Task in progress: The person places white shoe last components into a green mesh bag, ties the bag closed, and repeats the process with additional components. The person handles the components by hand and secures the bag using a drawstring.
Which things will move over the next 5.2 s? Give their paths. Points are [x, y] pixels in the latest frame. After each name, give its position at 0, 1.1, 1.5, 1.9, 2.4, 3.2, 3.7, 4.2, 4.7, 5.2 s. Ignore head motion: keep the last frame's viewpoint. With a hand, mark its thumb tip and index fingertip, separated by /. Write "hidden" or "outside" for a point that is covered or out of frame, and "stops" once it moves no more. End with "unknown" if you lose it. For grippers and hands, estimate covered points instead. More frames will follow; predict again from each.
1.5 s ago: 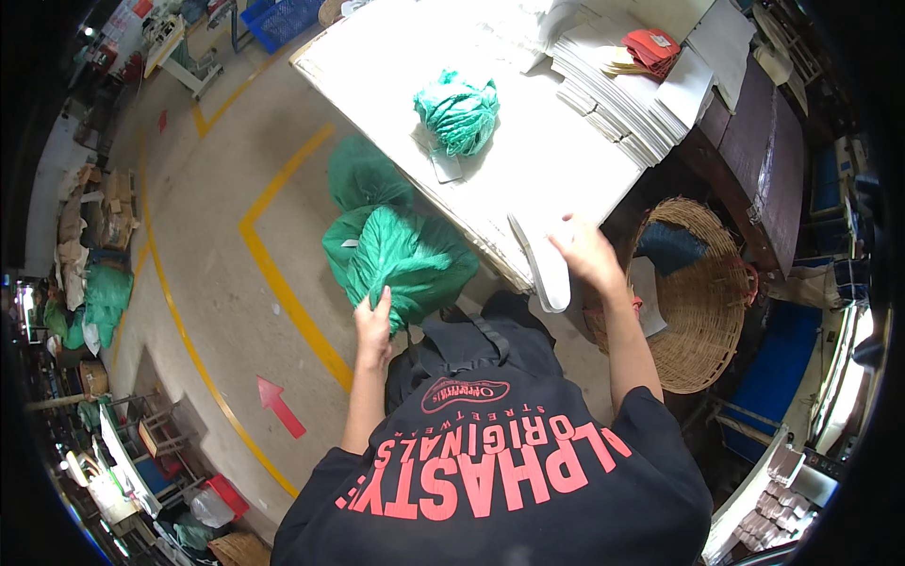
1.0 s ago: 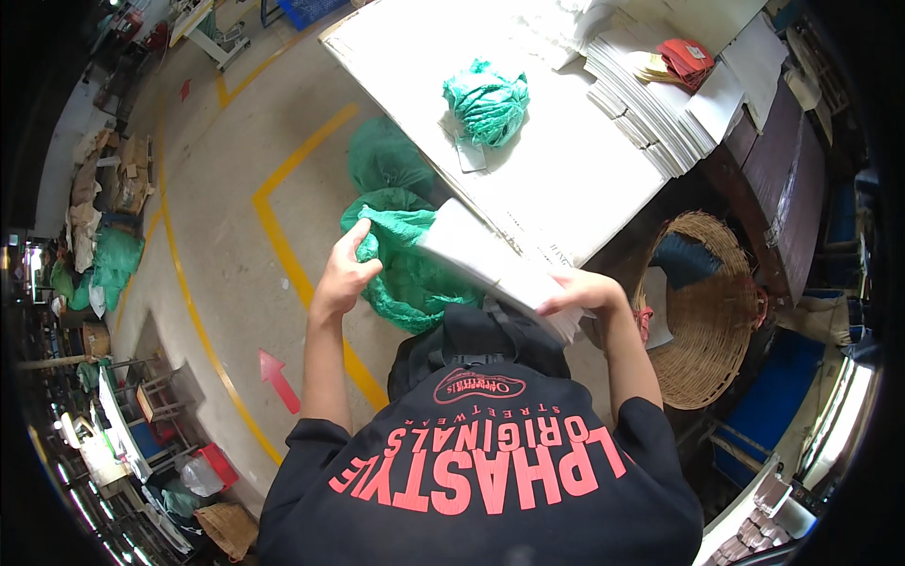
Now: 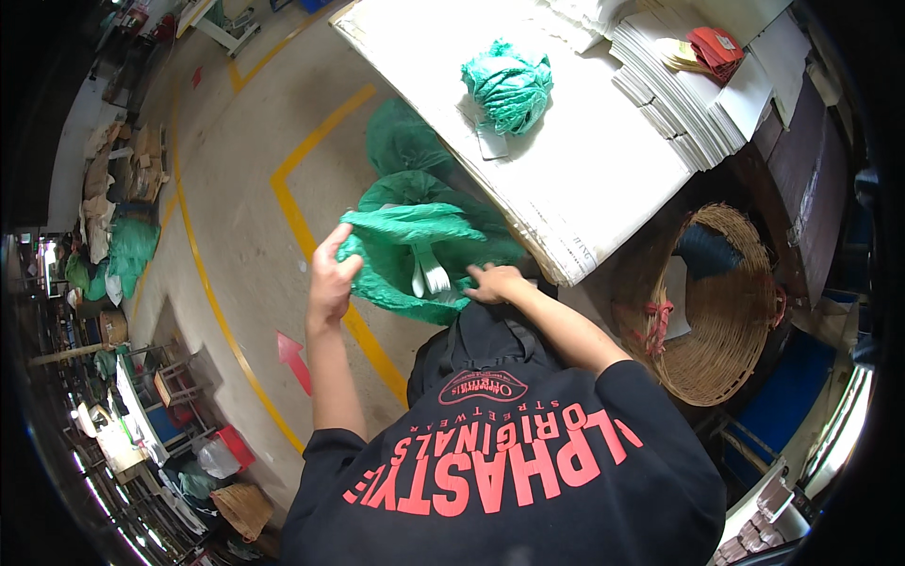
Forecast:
green woven drawstring bag: [421, 258] [482, 270] [556, 345] [589, 397] [604, 421] [648, 554] outside [691, 501] [683, 501] [685, 487]
left hand: [360, 260]/[363, 224] [423, 300]/[426, 283] [545, 371]/[510, 381] [577, 424]/[545, 424] [579, 452]/[554, 447] [683, 536]/[659, 533] [730, 527]/[725, 510] [764, 457]/[741, 449] [697, 494]/[700, 482] [651, 470]/[691, 468]
right hand: [473, 292]/[470, 262] [500, 326]/[513, 335] [535, 421]/[541, 420] [563, 471]/[569, 469] [567, 493]/[568, 491] [646, 522]/[671, 530] [669, 565]/outside [689, 488]/[713, 490] [676, 461]/[691, 452] [685, 468]/[697, 464]

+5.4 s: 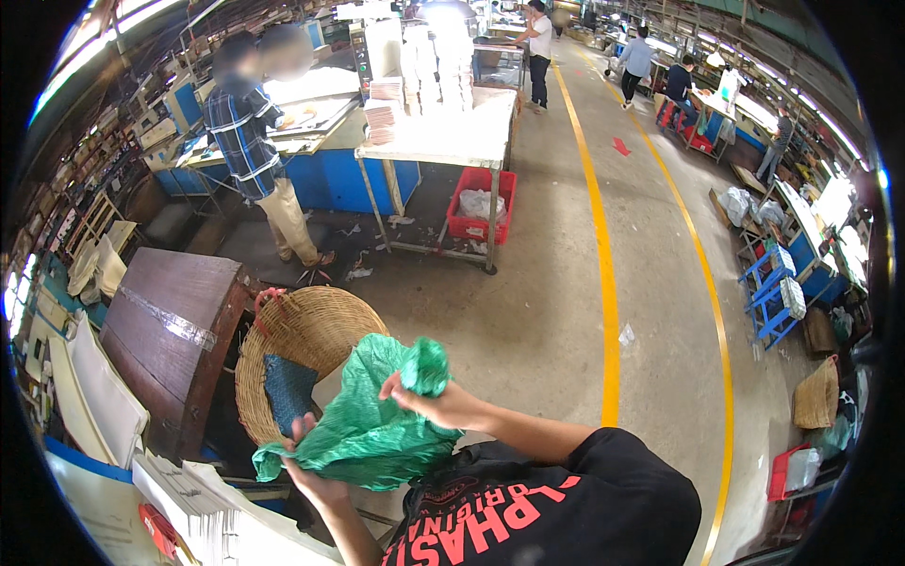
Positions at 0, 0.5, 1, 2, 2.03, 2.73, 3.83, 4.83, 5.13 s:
green woven drawstring bag: [385, 417] [402, 393] [403, 391] [396, 397] [396, 391] [400, 388] [365, 406] [359, 412] [356, 419]
left hand: [283, 449]/[301, 447] [386, 441]/[371, 432] [395, 448]/[389, 428] [379, 462]/[358, 415] [374, 460]/[360, 414] [379, 432]/[366, 429] [263, 439]/[277, 435] [222, 408]/[234, 416] [257, 422]/[255, 424]
right hand: [392, 396]/[384, 397] [394, 448]/[375, 429] [392, 443]/[388, 436] [411, 444]/[376, 440] [411, 443]/[376, 439] [409, 445]/[380, 434] [339, 465]/[349, 456] [340, 459]/[354, 468] [347, 457]/[360, 459]

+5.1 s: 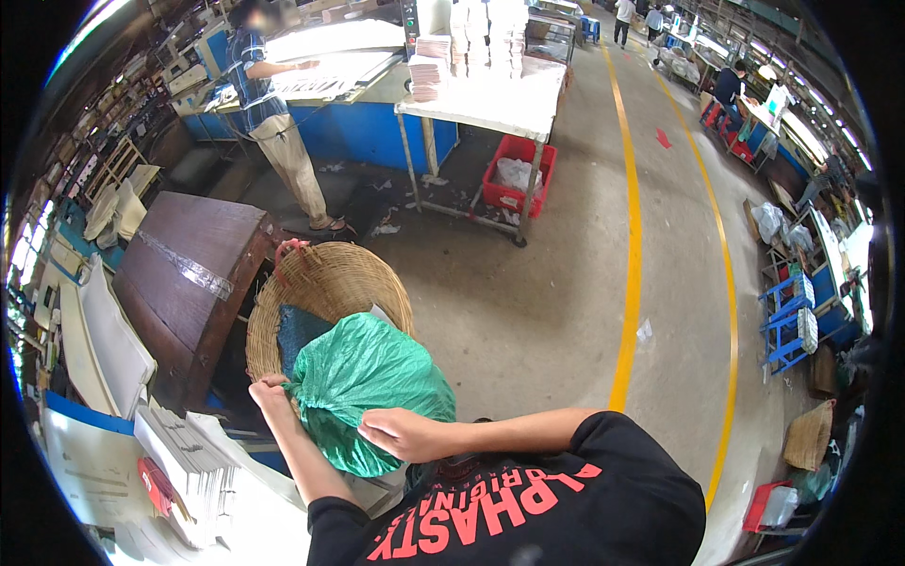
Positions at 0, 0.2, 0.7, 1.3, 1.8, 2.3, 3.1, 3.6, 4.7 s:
green woven drawstring bag: [371, 388] [379, 387] [384, 384] [398, 379] [399, 379] [397, 379] [393, 382] [391, 385] [398, 388]
left hand: [267, 379]/[265, 381] [273, 380]/[275, 377] [351, 402]/[360, 417] [357, 391]/[373, 392] [413, 411]/[401, 382] [397, 423]/[386, 397] [386, 414]/[377, 407] [378, 409]/[385, 409] [365, 383]/[374, 393]
right hand: [361, 434]/[373, 435] [376, 445]/[390, 443] [368, 399]/[382, 397] [383, 411]/[379, 406] [395, 412]/[398, 411] [388, 414]/[382, 413] [398, 414]/[398, 404] [392, 416]/[391, 403] [402, 438]/[417, 434]

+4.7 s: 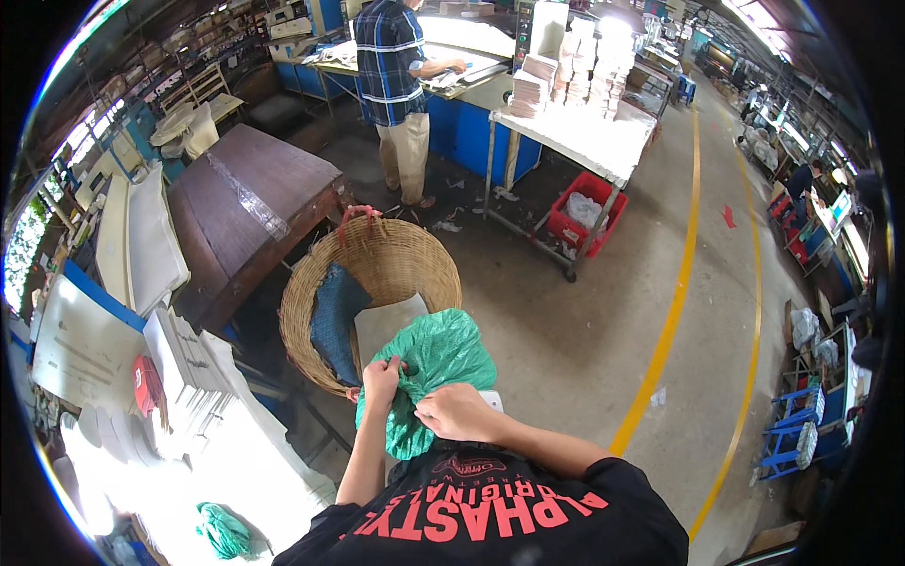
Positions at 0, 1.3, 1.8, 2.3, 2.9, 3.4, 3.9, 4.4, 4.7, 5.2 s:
left hand: [395, 358]/[400, 370] [382, 377]/[381, 374] [411, 375]/[407, 371] [421, 380]/[415, 371] [420, 381]/[416, 384] [414, 383]/[417, 396] [421, 388]/[421, 397] [412, 382]/[419, 393] [414, 383]/[413, 392] [416, 393]/[414, 400]
right hand: [419, 417]/[434, 418] [444, 385]/[445, 379] [422, 375]/[426, 363] [427, 376]/[426, 364] [423, 380]/[423, 372] [426, 390]/[423, 380] [426, 393]/[423, 383] stops

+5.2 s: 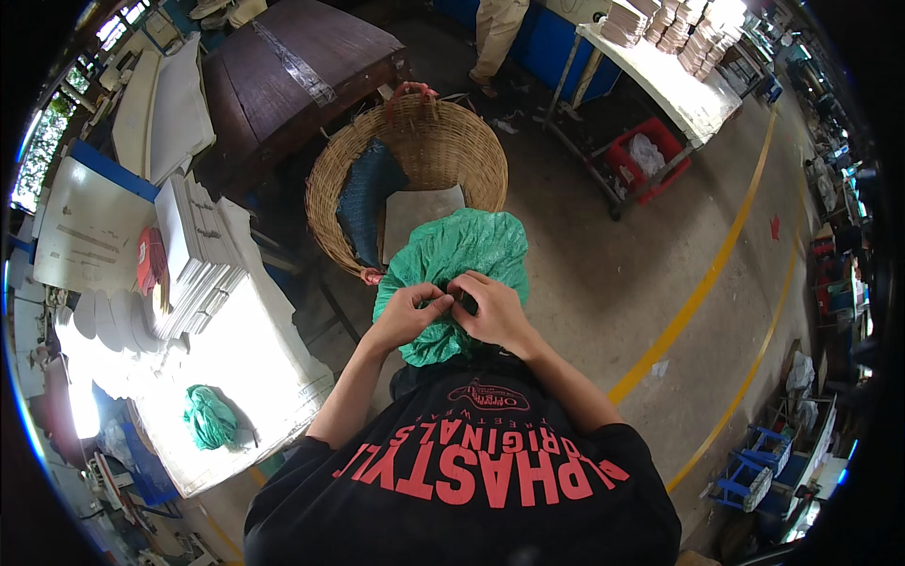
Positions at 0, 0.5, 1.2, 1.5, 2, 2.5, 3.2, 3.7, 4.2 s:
green woven drawstring bag: [452, 275] [454, 276] [458, 272] [458, 271] [458, 276] [462, 285] [413, 345] [425, 365] [418, 383]
left hand: [449, 298]/[444, 305] [446, 308]/[443, 318] [449, 312]/[449, 320] [455, 316]/[449, 323] [455, 317]/[446, 325] [448, 319]/[439, 334] [431, 390]/[434, 408] [459, 416]/[463, 433] [463, 413]/[456, 417]
right hand: [456, 306]/[454, 293] [456, 313]/[452, 300] [461, 315]/[459, 302] [462, 317]/[463, 304] [471, 310]/[471, 305] [474, 325]/[470, 320] [455, 367]/[452, 364] [457, 383]/[450, 371] [465, 360]/[439, 367]

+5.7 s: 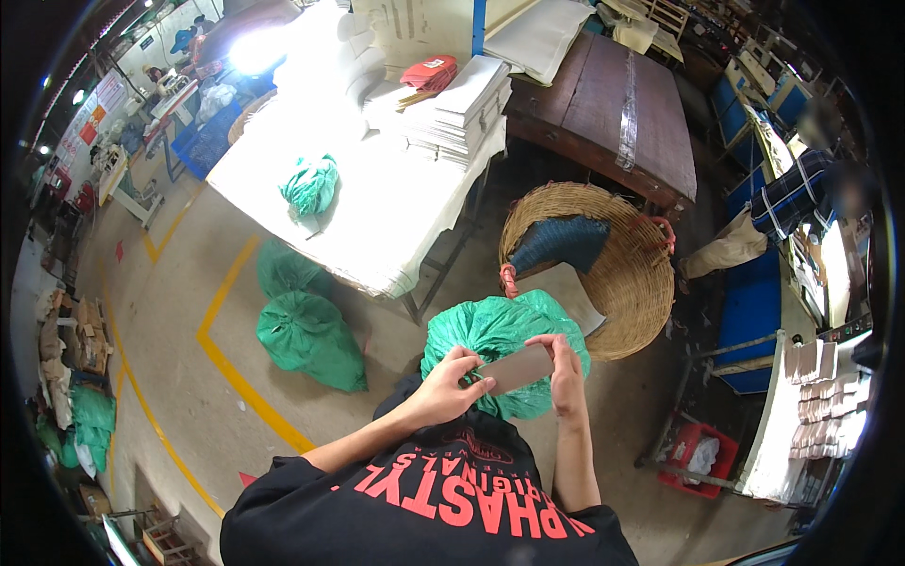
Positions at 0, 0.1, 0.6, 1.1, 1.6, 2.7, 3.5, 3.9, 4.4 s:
green woven drawstring bag: [503, 340] [501, 335] [532, 343] [610, 463] [615, 533] [749, 391] [729, 375] [667, 387] [692, 355]
small white and grey card tag: [515, 369] [514, 369] [513, 386] [561, 495] [598, 516] [738, 414] [717, 404] [653, 380] [683, 362]
left hand: [493, 383]/[483, 368] [489, 380]/[481, 364] [489, 385]/[491, 373] [549, 485]/[554, 476] [594, 507]/[596, 497] [736, 415]/[726, 411] [717, 411]/[711, 410] [653, 383]/[643, 387] [685, 373]/[673, 373]
right hand: [557, 338]/[530, 345] [538, 334]/[518, 340] [515, 372]/[515, 397] [577, 478]/[560, 495] [578, 517]/[577, 514] [739, 407]/[730, 412] [724, 398]/[718, 397] [778, 398]/[771, 400] [802, 397]/[797, 395]

